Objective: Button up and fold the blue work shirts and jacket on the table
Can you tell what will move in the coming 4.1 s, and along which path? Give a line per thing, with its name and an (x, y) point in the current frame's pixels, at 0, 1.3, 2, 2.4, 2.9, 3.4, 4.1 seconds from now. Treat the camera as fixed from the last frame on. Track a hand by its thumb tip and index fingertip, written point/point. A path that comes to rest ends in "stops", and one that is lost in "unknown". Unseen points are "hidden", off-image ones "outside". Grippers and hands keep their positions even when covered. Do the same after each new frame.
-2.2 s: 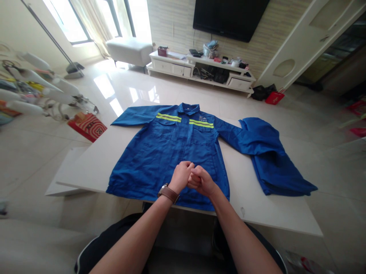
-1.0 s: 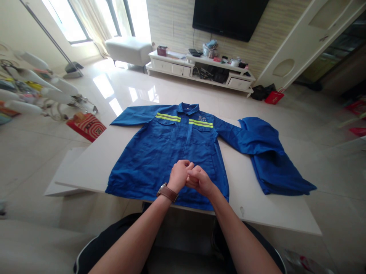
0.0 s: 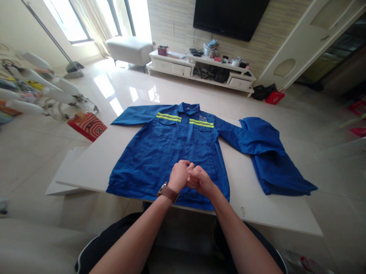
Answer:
left hand: (192, 164)/(190, 173) (192, 163)/(192, 169) (192, 165)/(192, 167) (192, 165)/(191, 164) (192, 165)/(191, 166) stops

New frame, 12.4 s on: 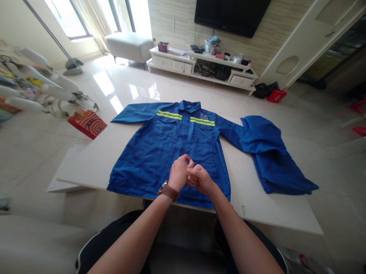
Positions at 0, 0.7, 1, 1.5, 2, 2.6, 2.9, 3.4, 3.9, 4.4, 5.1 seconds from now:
blue work jacket with yellow stripes: (177, 147) (177, 147) (177, 147) (177, 147) (177, 147) (177, 147) (177, 147) (173, 162) (175, 160) (175, 160) (171, 159)
left hand: (192, 162)/(191, 166) (192, 162)/(191, 166) (192, 162)/(191, 166) (191, 163)/(191, 166) (191, 163)/(191, 166) (200, 181)/(199, 170) (207, 193)/(206, 175) (211, 214)/(204, 210) (213, 208)/(207, 207) (212, 208)/(208, 205) (205, 205)/(202, 199)
right hand: (188, 170)/(200, 180) (187, 170)/(200, 180) (187, 170)/(200, 180) (187, 169)/(200, 180) (187, 169)/(200, 179) (189, 183)/(204, 192) (203, 181)/(210, 191) (275, 159)/(280, 157) (306, 135)/(302, 132) (171, 94)/(169, 88) (203, 169)/(201, 158)

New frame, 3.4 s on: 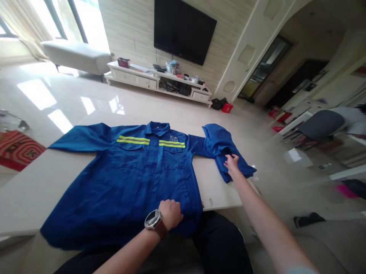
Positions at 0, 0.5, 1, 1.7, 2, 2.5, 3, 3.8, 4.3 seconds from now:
blue work jacket with yellow stripes: (143, 175) (145, 172) (144, 172) (140, 173) (142, 173) (156, 174) (155, 177) (164, 174) (165, 175)
left hand: (182, 213)/(178, 213) (184, 207)/(180, 208) (183, 207)/(180, 207) (177, 207)/(175, 202) (169, 200)/(167, 198) unknown
right hand: (226, 154)/(230, 153) (240, 135)/(238, 133) (133, 110)/(131, 105) (174, 175)/(171, 165) (177, 199)/(171, 187) (189, 202)/(183, 191) (189, 202)/(183, 191) (189, 203)/(183, 192) (209, 179)/(204, 177)

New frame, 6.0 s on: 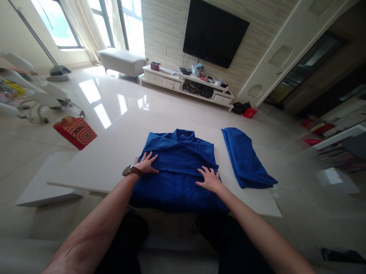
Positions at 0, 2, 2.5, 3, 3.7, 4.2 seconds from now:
blue work jacket with yellow stripes: (180, 169) (190, 199) (189, 179) (184, 181) (221, 221) (294, 129)
right hand: (197, 185)/(198, 171) (288, 214)/(291, 213) (222, 177)/(226, 170) (220, 199)/(220, 202) (305, 209)/(309, 210) (328, 154)/(328, 153)

